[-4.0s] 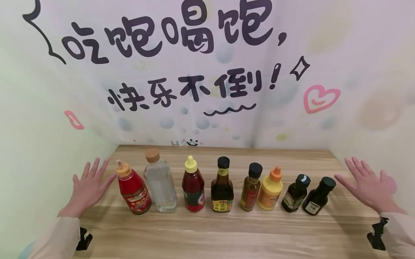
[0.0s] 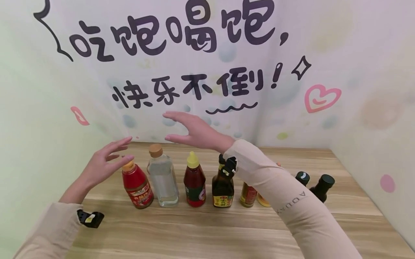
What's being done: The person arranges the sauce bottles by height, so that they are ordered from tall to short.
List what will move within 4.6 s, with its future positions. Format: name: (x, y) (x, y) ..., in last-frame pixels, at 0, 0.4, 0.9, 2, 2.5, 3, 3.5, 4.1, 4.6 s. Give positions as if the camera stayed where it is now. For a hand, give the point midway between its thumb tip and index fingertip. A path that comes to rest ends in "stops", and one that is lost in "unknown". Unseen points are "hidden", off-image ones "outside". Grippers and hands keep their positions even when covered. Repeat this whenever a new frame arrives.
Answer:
clear bottle with brown cap: (163, 178) (163, 178) (163, 178) (163, 178) (163, 178) (163, 178) (163, 178) (162, 178) (165, 160)
left hand: (131, 147) (135, 149) (136, 153) (137, 163) stops
right hand: (164, 126) (150, 130) (145, 144) (150, 155) (150, 155) (150, 155) (151, 156) (149, 157) (153, 136)

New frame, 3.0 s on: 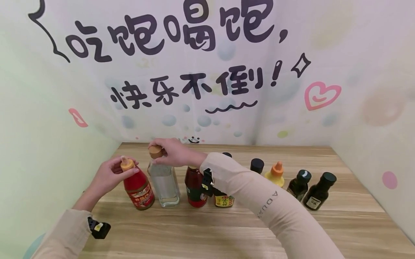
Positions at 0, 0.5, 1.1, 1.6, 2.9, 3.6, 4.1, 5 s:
clear bottle with brown cap: (163, 179) (163, 179) (163, 179) (165, 160) (166, 152) stops
right hand: (150, 156) (151, 157) (149, 158) (153, 137) (156, 132) (156, 132) (159, 128) (170, 117)

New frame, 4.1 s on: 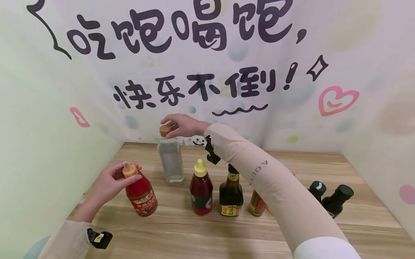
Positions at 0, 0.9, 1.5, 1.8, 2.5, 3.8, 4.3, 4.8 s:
red sauce bottle with orange cap: (140, 192) (140, 192) (140, 192) (140, 192) (140, 192) (141, 193) (141, 188) (153, 184)
right hand: (163, 131) (176, 120) (201, 135) (209, 146) (226, 165) (228, 171) stops

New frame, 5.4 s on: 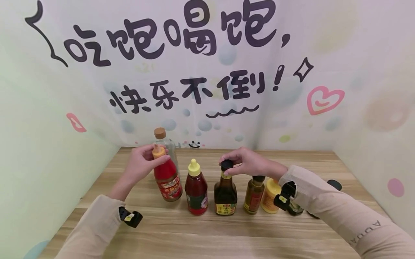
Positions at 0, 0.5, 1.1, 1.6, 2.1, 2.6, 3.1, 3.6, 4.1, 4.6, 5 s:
red sauce bottle with orange cap: (167, 176) (180, 168) (188, 164) (194, 161) stops
left hand: (168, 153) (183, 147) (194, 146) (199, 146) (199, 146) (198, 145) (196, 143) (196, 143) (195, 142) (195, 143) (195, 139)

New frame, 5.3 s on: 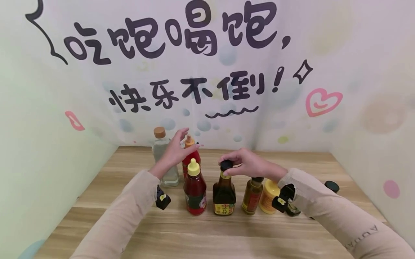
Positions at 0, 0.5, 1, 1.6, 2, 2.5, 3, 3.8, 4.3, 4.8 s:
dark red sauce bottle with yellow cap: (195, 191) (195, 191) (195, 191) (195, 191) (195, 191) (196, 190) (196, 190) (196, 190) (196, 190) (195, 181)
left hand: (193, 136) (186, 134) (188, 141) (199, 160) (201, 166) (201, 169) (200, 169) (200, 169) (200, 169) (197, 160)

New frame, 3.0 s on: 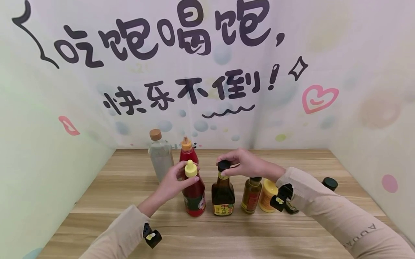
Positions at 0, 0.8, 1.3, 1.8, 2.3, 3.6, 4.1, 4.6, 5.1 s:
dark red sauce bottle with yellow cap: (193, 191) (193, 192) (194, 191) (192, 182) (198, 175) (209, 166) stops
left hand: (197, 171) (197, 170) (197, 170) (194, 161) (201, 155) (213, 147) (215, 147) stops

